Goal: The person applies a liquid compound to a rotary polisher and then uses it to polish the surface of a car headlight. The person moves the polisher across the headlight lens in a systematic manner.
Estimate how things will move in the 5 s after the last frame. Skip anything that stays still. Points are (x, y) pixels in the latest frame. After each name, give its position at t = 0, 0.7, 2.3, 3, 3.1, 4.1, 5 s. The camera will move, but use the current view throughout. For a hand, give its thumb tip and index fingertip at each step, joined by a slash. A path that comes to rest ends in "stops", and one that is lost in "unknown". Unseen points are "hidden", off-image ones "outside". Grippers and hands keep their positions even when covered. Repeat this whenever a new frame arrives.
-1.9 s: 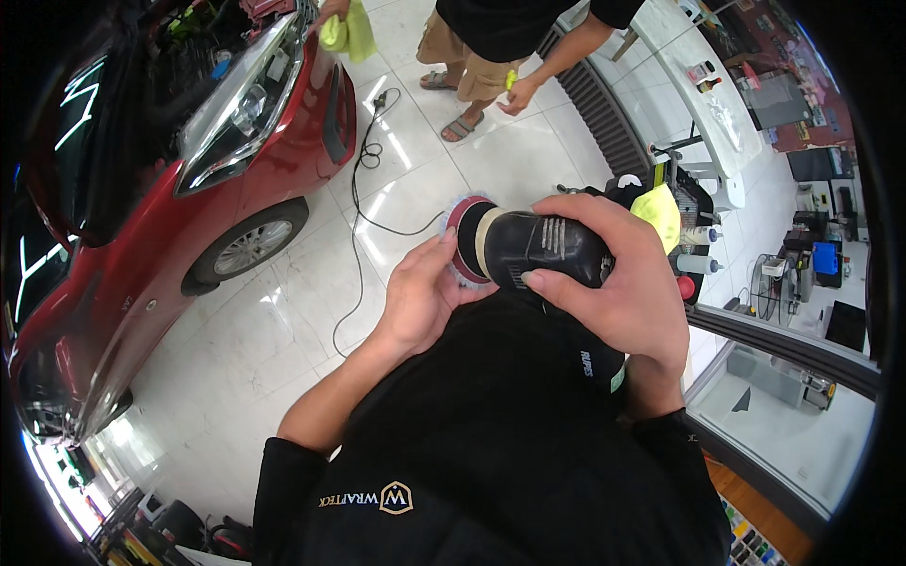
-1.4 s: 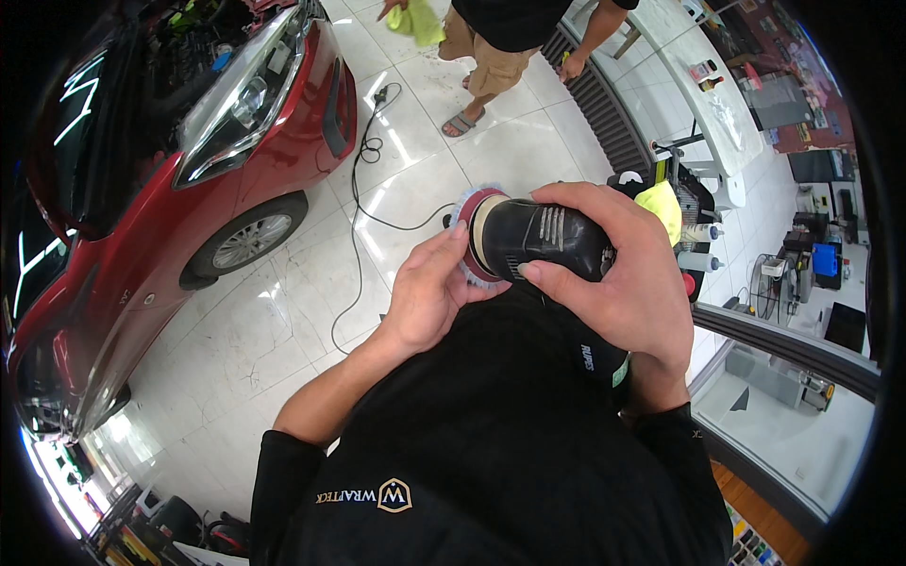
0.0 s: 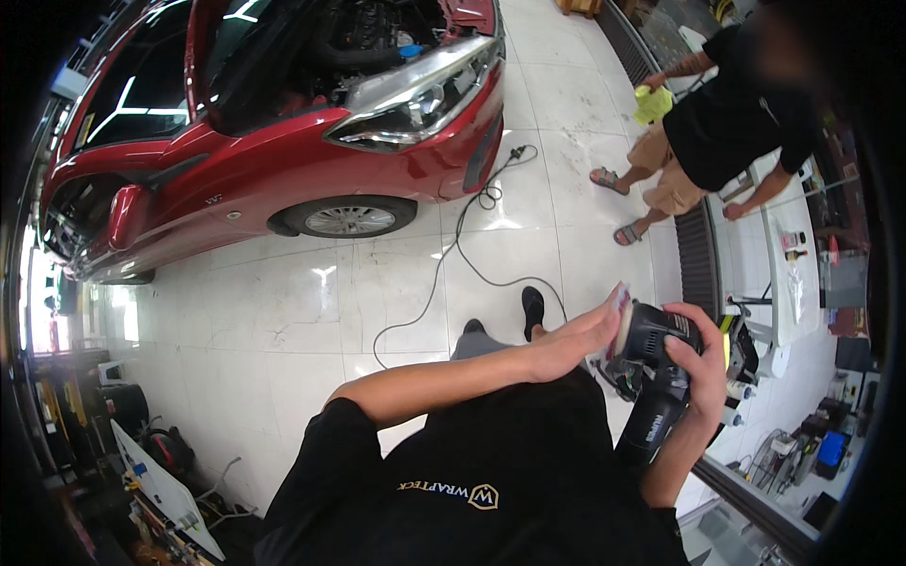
black rotary polisher with wool pad: (661, 361) (645, 392) (653, 518) (657, 415) (652, 410) (650, 381) (664, 385)
squeeze bottle of light blue compound: (729, 416) (729, 416) (708, 431) (784, 355) (796, 395) (765, 313) (743, 299)
left hand: (617, 312)/(620, 285) (671, 295)/(666, 247) (717, 421)/(716, 425) (764, 359)/(774, 276) (757, 397)/(781, 293) (756, 328)/(758, 292) (755, 319)/(743, 303)
right hand: (669, 346)/(667, 313) (674, 367)/(652, 343) (659, 502)/(661, 484) (679, 383)/(655, 371) (673, 374)/(647, 363) (670, 332)/(642, 334) (685, 336)/(664, 332)

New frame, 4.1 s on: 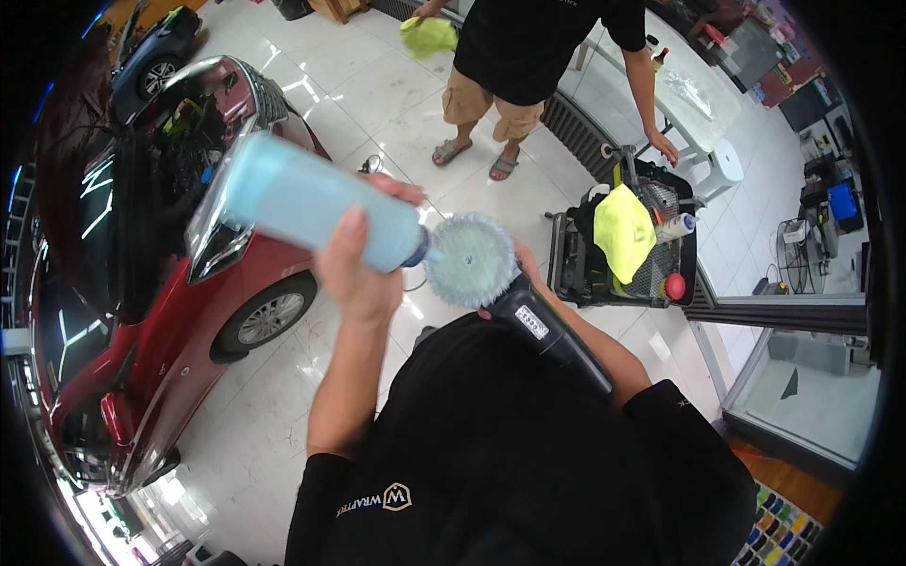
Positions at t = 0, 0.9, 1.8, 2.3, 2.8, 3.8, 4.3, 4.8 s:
black rotary polisher with wool pad: (512, 300) (527, 296) (578, 307) (625, 321) (707, 388) (665, 265) (627, 124) outside
squeeze bottle of light blue compound: (326, 205) (400, 182) (542, 130) (559, 146) (653, 300) (642, 276) hidden hidden
left hand: (299, 242)/(344, 181) (424, 188)/(450, 173) (545, 136)/(546, 136) (560, 134)/(568, 151) (649, 285)/(655, 304) (641, 274)/(631, 295) (386, 102)/(389, 105) (286, 107)/(288, 113)
right hand: (501, 240)/(465, 266) (518, 233)/(478, 249) (585, 246)/(546, 239) (641, 273)/(611, 254) (712, 362)/(701, 343) (670, 232)/(644, 210) (630, 113)/(594, 90) outside

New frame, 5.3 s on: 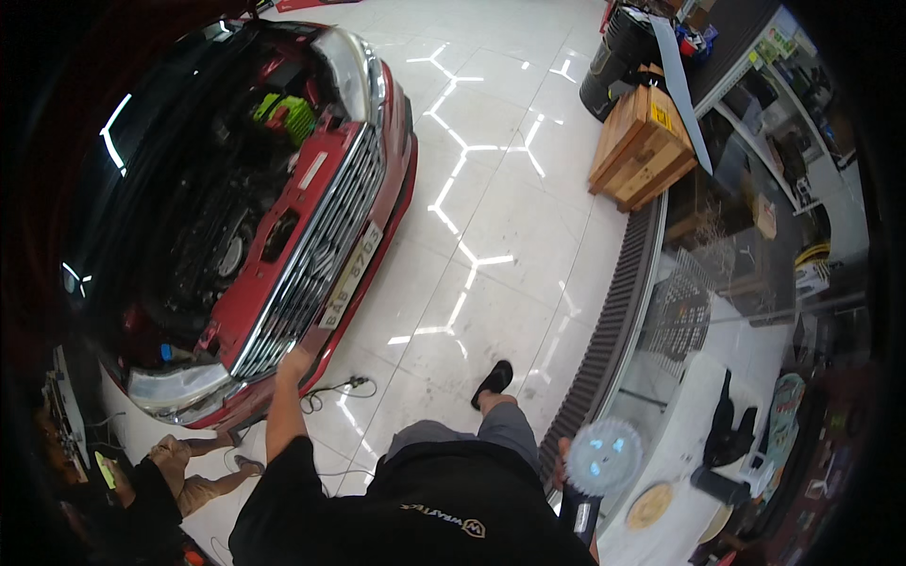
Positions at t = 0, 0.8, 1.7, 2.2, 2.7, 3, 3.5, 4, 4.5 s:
black rotary polisher with wool pad: (587, 492) (619, 99) (572, 16) (541, 24) (513, 33) (471, 38) (418, 39) (412, 39) (399, 49)
left hand: (312, 353)/(306, 355) outside (610, 201)/(609, 209) (553, 35)/(509, 40) (510, 29)/(483, 45) (469, 40)/(455, 54) (427, 30)/(420, 60) (415, 27)/(418, 52) (408, 31)/(387, 47)
right hand: (617, 446)/(596, 429) (599, 79)/(576, 81) (547, 11)/(539, 20) (500, 31)/(505, 48) (491, 36)/(498, 51) (492, 9)/(472, 16) (407, 14)/(391, 25) (402, 22)/(391, 37) (389, 28)/(392, 44)

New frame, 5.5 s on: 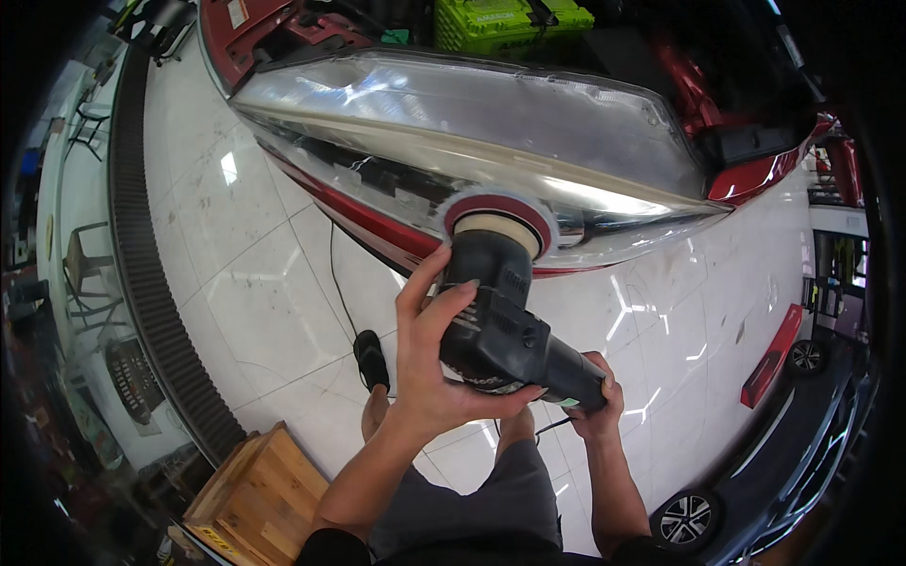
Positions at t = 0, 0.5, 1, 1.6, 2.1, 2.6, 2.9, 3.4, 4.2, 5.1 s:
black rotary polisher with wool pad: (503, 333) (478, 332) (543, 332) (583, 308) (652, 280) (564, 315) (501, 321) (549, 308) (537, 298) (456, 252)
left hand: (534, 384)/(472, 284) (514, 385)/(453, 273) (591, 366)/(581, 326) (645, 347)/(666, 299) (672, 343)/(711, 286) (601, 363)/(598, 312) (563, 378)/(516, 269) (594, 365)/(582, 241) (564, 313)/(512, 181) (384, 274)/(369, 137)
right hand: (610, 377)/(573, 361) (594, 381)/(555, 363) (598, 373)/(597, 309) (595, 351)/(585, 303) (626, 343)/(610, 312) (577, 359)/(579, 315) (549, 405)/(568, 347) (568, 413)/(577, 358) (510, 461)/(509, 410) (387, 417)/(414, 393)

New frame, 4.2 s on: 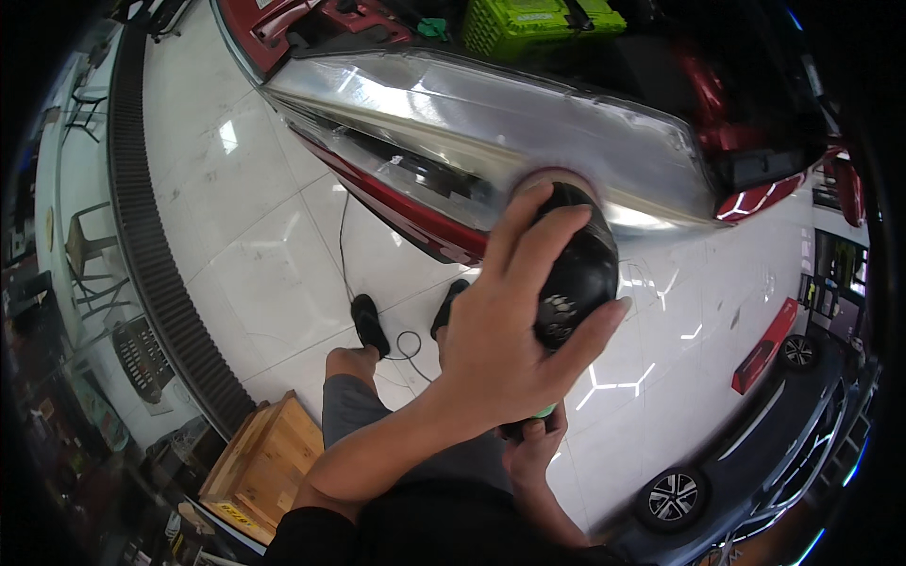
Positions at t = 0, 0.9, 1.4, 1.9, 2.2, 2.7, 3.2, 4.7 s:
black rotary polisher with wool pad: (569, 290) (504, 248) (286, 185) (384, 221) (313, 201) (331, 224) (361, 245) (513, 297)
left hand: (600, 311)/(571, 206) (467, 278)/(453, 155) (247, 171)/(238, 112) (339, 243)/(308, 143) (271, 208)/(258, 136) (268, 227)/(272, 163) (310, 255)/(298, 188) (569, 328)/(553, 207)
right hand: (537, 426)/(530, 381) (426, 389)/(445, 365) (311, 309)/(368, 278) (377, 342)/(435, 310) (342, 322)/(406, 288) (375, 318)/(430, 278) (405, 329)/(458, 289) (498, 417)/(538, 403)

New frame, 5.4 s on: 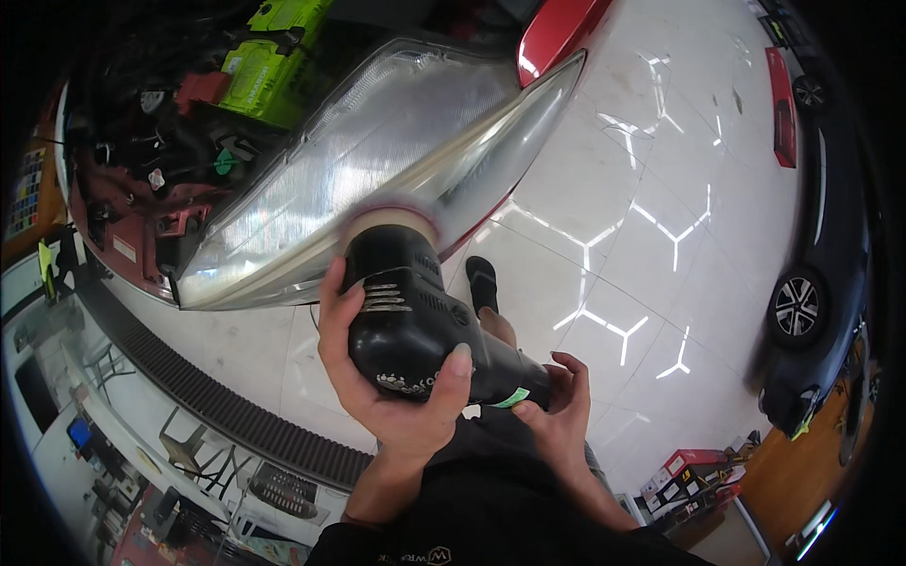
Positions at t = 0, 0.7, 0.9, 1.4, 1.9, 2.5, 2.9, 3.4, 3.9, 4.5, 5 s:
black rotary polisher with wool pad: (425, 325) (475, 286) (496, 265) (456, 292) (429, 299) (411, 306) (403, 309) (404, 309) (398, 312) (377, 320) (368, 329)
left hand: (462, 353)/(347, 283) (533, 313)/(419, 215) (557, 280)/(445, 172) (479, 318)/(376, 222) (447, 325)/(349, 239) (425, 328)/(330, 244) (422, 335)/(326, 248) (423, 334)/(329, 250) (412, 338)/(318, 255) (378, 350)/(297, 271) (369, 351)/(284, 278)
right hand: (510, 406)/(551, 355) (560, 396)/(552, 335) (574, 388)/(560, 329) (525, 421)/(530, 356) (508, 424)/(516, 360) (498, 426)/(507, 360) (495, 428)/(505, 362) (493, 429)/(501, 363) (489, 430)/(498, 365) (476, 433)/(489, 367) (479, 431)/(491, 364)

